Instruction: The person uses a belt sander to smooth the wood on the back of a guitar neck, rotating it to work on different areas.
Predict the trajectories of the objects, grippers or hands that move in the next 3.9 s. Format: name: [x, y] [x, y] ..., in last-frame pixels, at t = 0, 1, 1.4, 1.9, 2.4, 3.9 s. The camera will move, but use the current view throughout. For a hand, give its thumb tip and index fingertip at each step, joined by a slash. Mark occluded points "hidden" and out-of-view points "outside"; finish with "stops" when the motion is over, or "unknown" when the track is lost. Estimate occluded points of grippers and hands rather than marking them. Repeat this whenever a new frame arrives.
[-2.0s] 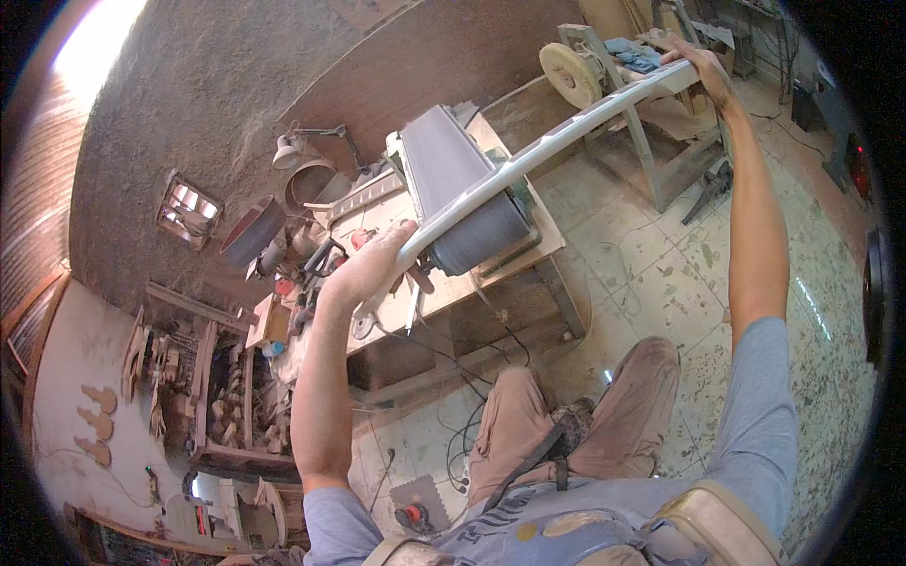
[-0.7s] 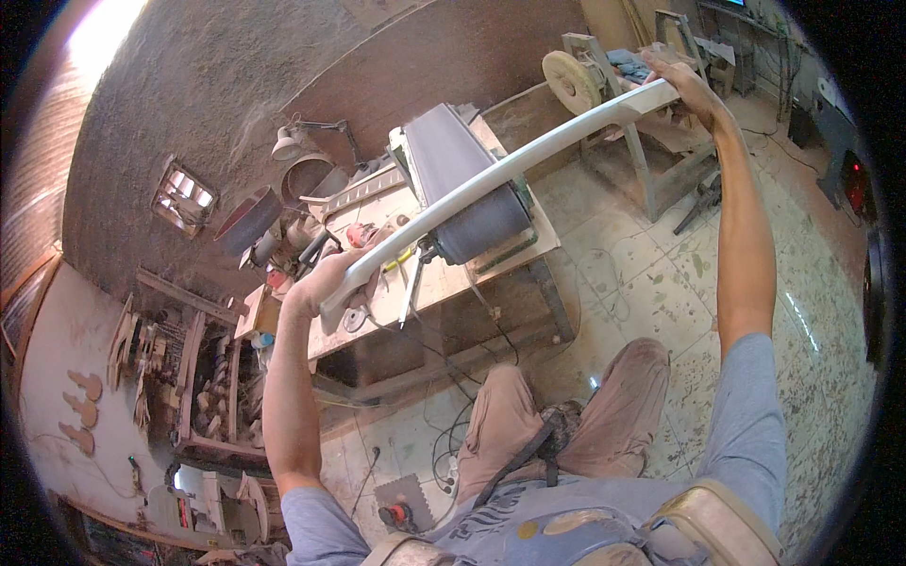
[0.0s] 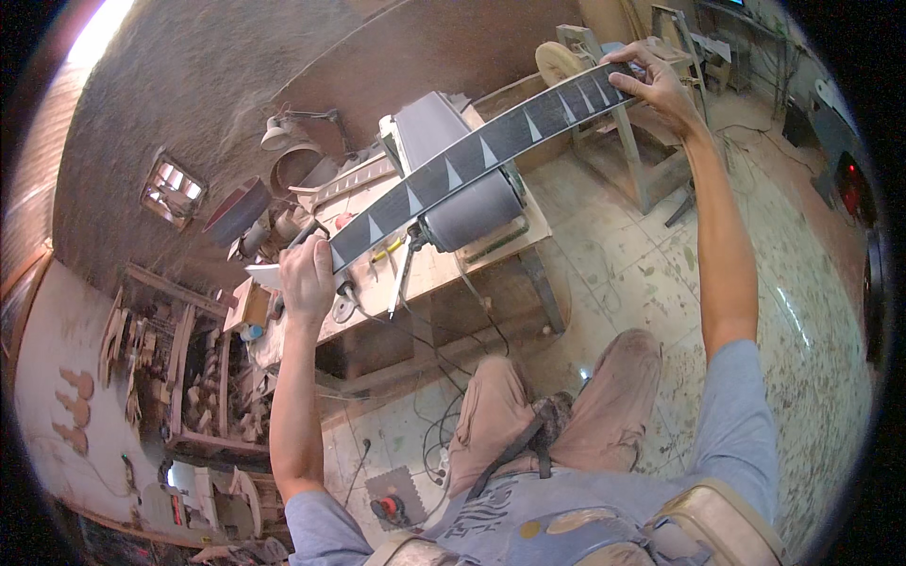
wooden guitar neck with dark fretboard and triangular inlays: [442, 177] [422, 187] [418, 206] [407, 202] [400, 215] [394, 209]
left hand: [325, 240]/[321, 257] [298, 260]/[299, 276] [296, 276]/[307, 300] [284, 279]/[287, 290] [289, 287]/[294, 302] [285, 272]/[285, 287]
right hand: [612, 76]/[606, 65] [583, 94]/[577, 67] [573, 89]/[576, 100] [556, 118]/[554, 100] [545, 117]/[554, 117] [550, 124]/[552, 98]

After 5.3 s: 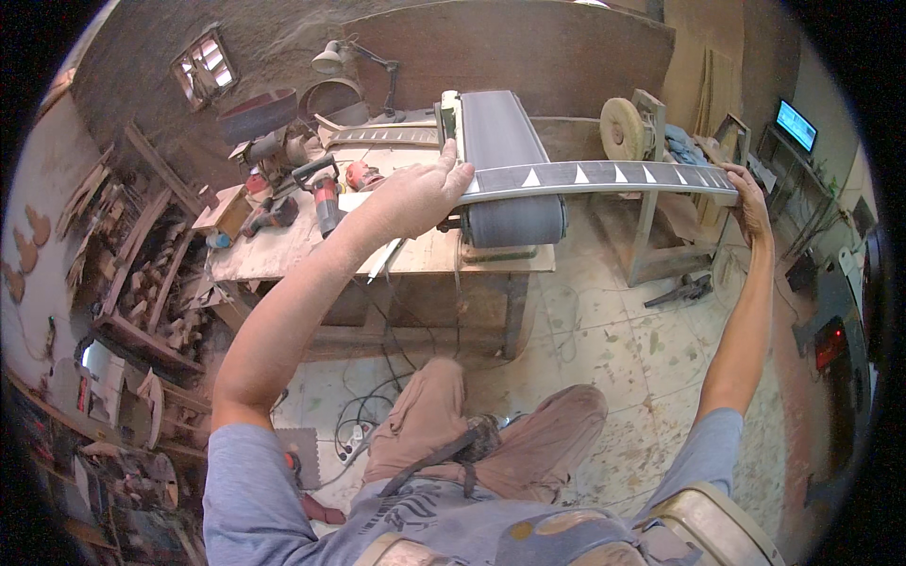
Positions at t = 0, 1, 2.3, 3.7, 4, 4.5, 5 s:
wooden guitar neck with dark fretboard and triangular inlays: [555, 178] [534, 181] [492, 192] [463, 174] [455, 175] stops
left hand: [461, 168]/[443, 150] [442, 185]/[428, 195] [385, 90]/[423, 63] [352, 197]/[353, 165] [348, 203]/[347, 163] [344, 208]/[348, 167] [340, 198]/[342, 157]
right hand: [730, 171]/[722, 163] [738, 177]/[724, 171] [526, 177]/[489, 204] [582, 214]/[567, 158] [582, 208]/[568, 153] [581, 215]/[574, 159] [590, 201]/[577, 155]

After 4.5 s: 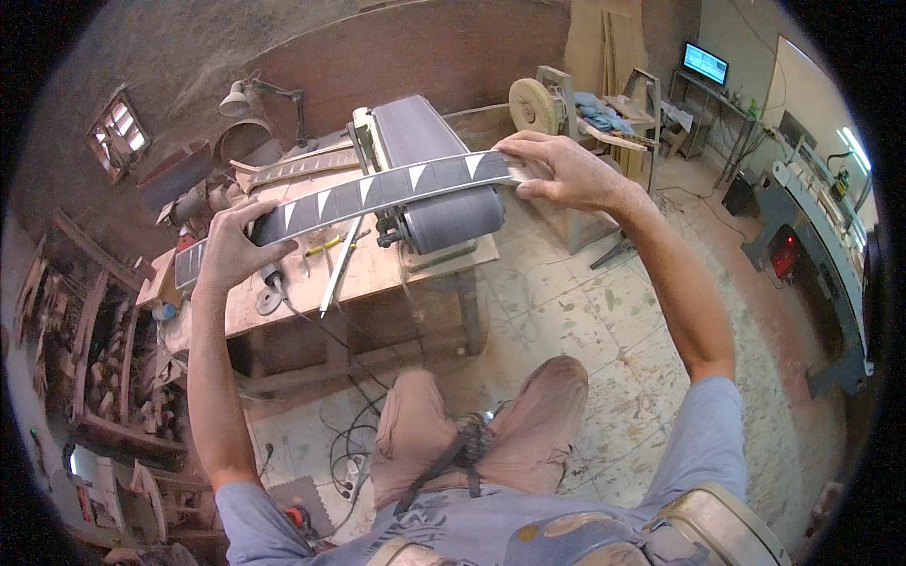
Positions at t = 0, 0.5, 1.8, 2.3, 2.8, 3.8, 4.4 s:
wooden guitar neck with dark fretboard and triangular inlays: [391, 188] [386, 187] [392, 190] [411, 199] [428, 177] [471, 165] [499, 173]
left hand: [284, 247]/[279, 204] [278, 237]/[272, 195] [257, 232]/[233, 239] [242, 249]/[243, 277] [248, 228]/[232, 240] [316, 219]/[300, 210] [384, 195]/[377, 223]
right hand: [517, 198]/[499, 146] [522, 183]/[501, 142] [526, 173]/[506, 137] [538, 190]/[514, 177] [552, 167]/[533, 130] [605, 155]/[591, 128] [648, 154]/[628, 135]

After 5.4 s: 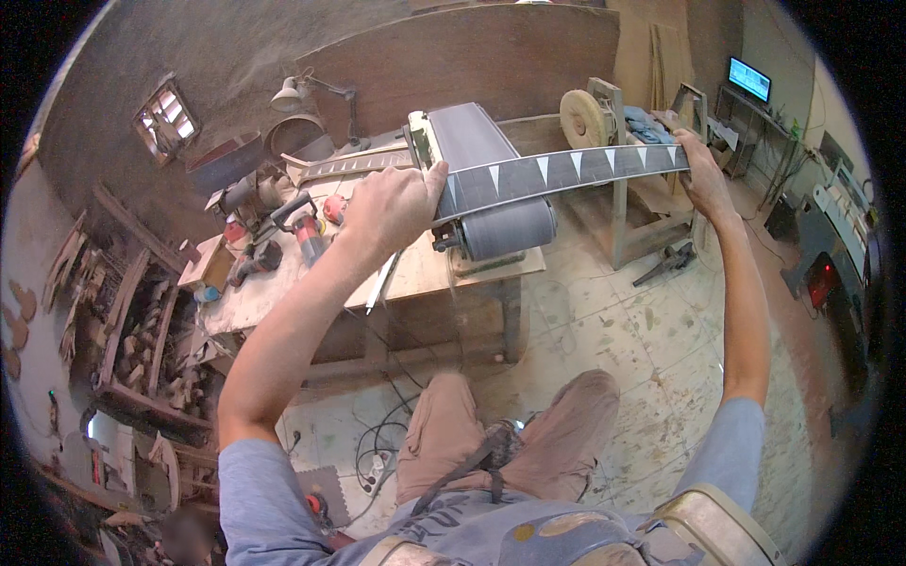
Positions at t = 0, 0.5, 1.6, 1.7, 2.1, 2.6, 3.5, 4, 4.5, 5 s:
wooden guitar neck with dark fretboard and triangular inlays: [592, 166] [568, 166] [505, 178] [504, 174] [472, 199] [452, 189] [444, 201] [440, 204] [430, 201] [479, 239]
left hand: [439, 185]/[416, 182] [418, 200]/[404, 186] [344, 225]/[337, 212] [340, 222]/[330, 210] [299, 239]/[295, 270] [273, 231]/[261, 252] [258, 239]/[251, 269] [265, 241]/[256, 263] [253, 240]/[241, 243] [298, 298]/[310, 326]
right hand: [686, 168]/[678, 140] [683, 156]/[671, 136] [629, 183]/[618, 160] [627, 176]/[615, 148] [607, 202]/[588, 180] [563, 177]/[554, 155] [554, 184]/[554, 172] [551, 196]/[557, 174] [551, 188]/[546, 154] [635, 218]/[616, 196]

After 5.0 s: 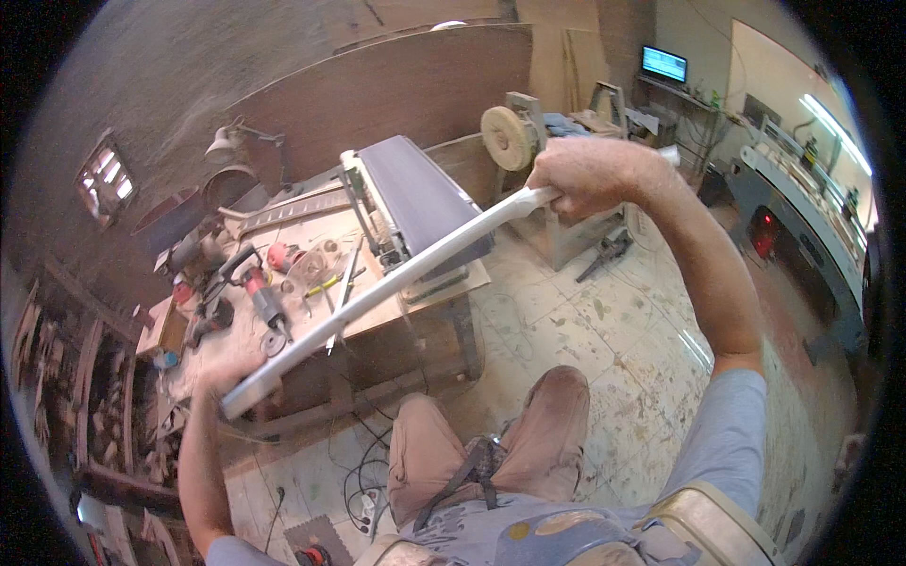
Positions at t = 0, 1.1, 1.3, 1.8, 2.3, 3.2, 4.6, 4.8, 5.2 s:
wooden guitar neck with dark fretboard and triangular inlays: [422, 265] [555, 292] [542, 300] [529, 303] [522, 300] stops
left hand: [258, 351]/[274, 378] [517, 405]/[515, 384] [520, 395]/[516, 379] [515, 397]/[513, 379] [511, 396]/[511, 380] [512, 397]/[516, 379] [524, 405]/[522, 389] [531, 402]/[520, 387] [527, 397]/[510, 384]
right hand: [563, 217]/[542, 201] [554, 57]/[533, 80] [518, 76]/[512, 93] [487, 98]/[491, 113] [482, 99]/[490, 114] [478, 95]/[499, 112] [457, 103]/[479, 117] [453, 104]/[474, 116] [452, 94]/[464, 104]

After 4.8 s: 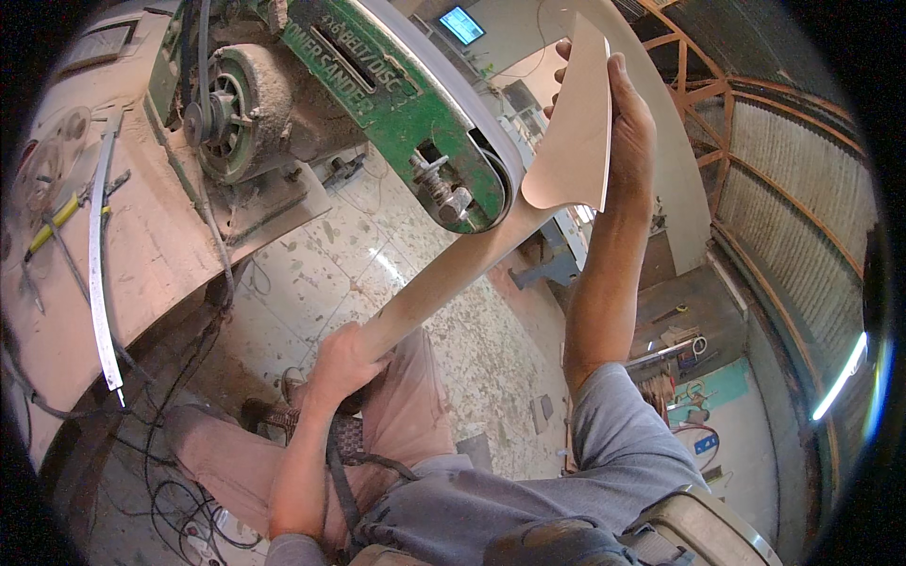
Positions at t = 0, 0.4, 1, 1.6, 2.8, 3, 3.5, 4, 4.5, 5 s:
wooden guitar neck with dark fretboard and triangular inlays: [476, 256] [485, 256] [475, 259] [470, 264] [487, 241] [491, 241] [492, 242] [499, 243] [488, 248] [488, 245]
left hand: [389, 358]/[364, 343] [377, 353]/[354, 342] [374, 354]/[353, 341] [369, 356]/[352, 343] [393, 350]/[387, 317] [392, 353]/[388, 328] [385, 342]/[381, 319] [361, 338]/[364, 307] [364, 341]/[366, 317] [371, 343]/[376, 321]
right hand: [625, 60]/[567, 50] [668, 85]/[602, 52] [645, 70]/[585, 49] [632, 72]/[575, 58] [629, 53]/[594, 60] [627, 65]/[601, 70] [633, 65]/[603, 66] [648, 61]/[610, 55] [624, 62]/[586, 64] [627, 56]/[593, 63]

